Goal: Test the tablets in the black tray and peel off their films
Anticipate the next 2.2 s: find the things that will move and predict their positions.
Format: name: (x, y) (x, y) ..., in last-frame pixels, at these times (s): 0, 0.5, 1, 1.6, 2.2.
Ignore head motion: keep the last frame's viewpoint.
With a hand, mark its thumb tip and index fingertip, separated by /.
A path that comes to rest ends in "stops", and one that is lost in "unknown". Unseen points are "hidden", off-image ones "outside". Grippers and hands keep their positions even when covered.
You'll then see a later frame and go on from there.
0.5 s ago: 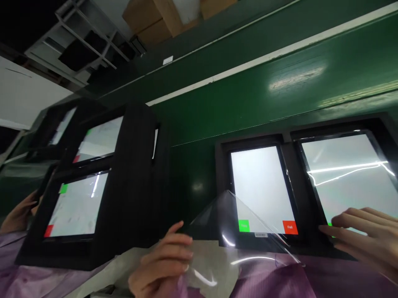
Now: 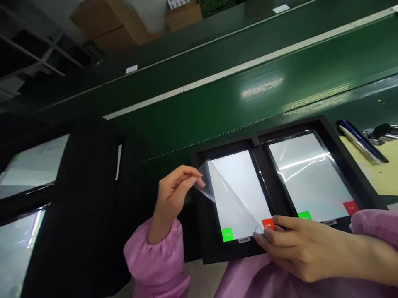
clear protective film with label: (227, 197) (222, 155) (229, 143) (239, 189) (240, 195)
left hand: (196, 176)/(204, 178) (191, 166)/(195, 158) (195, 195)/(193, 180) (239, 253)/(233, 235) (236, 250)/(235, 230)
right hand: (269, 251)/(264, 250) (242, 141)/(239, 143) (250, 138)/(254, 137) (257, 170)/(245, 157) (346, 228)/(320, 212)

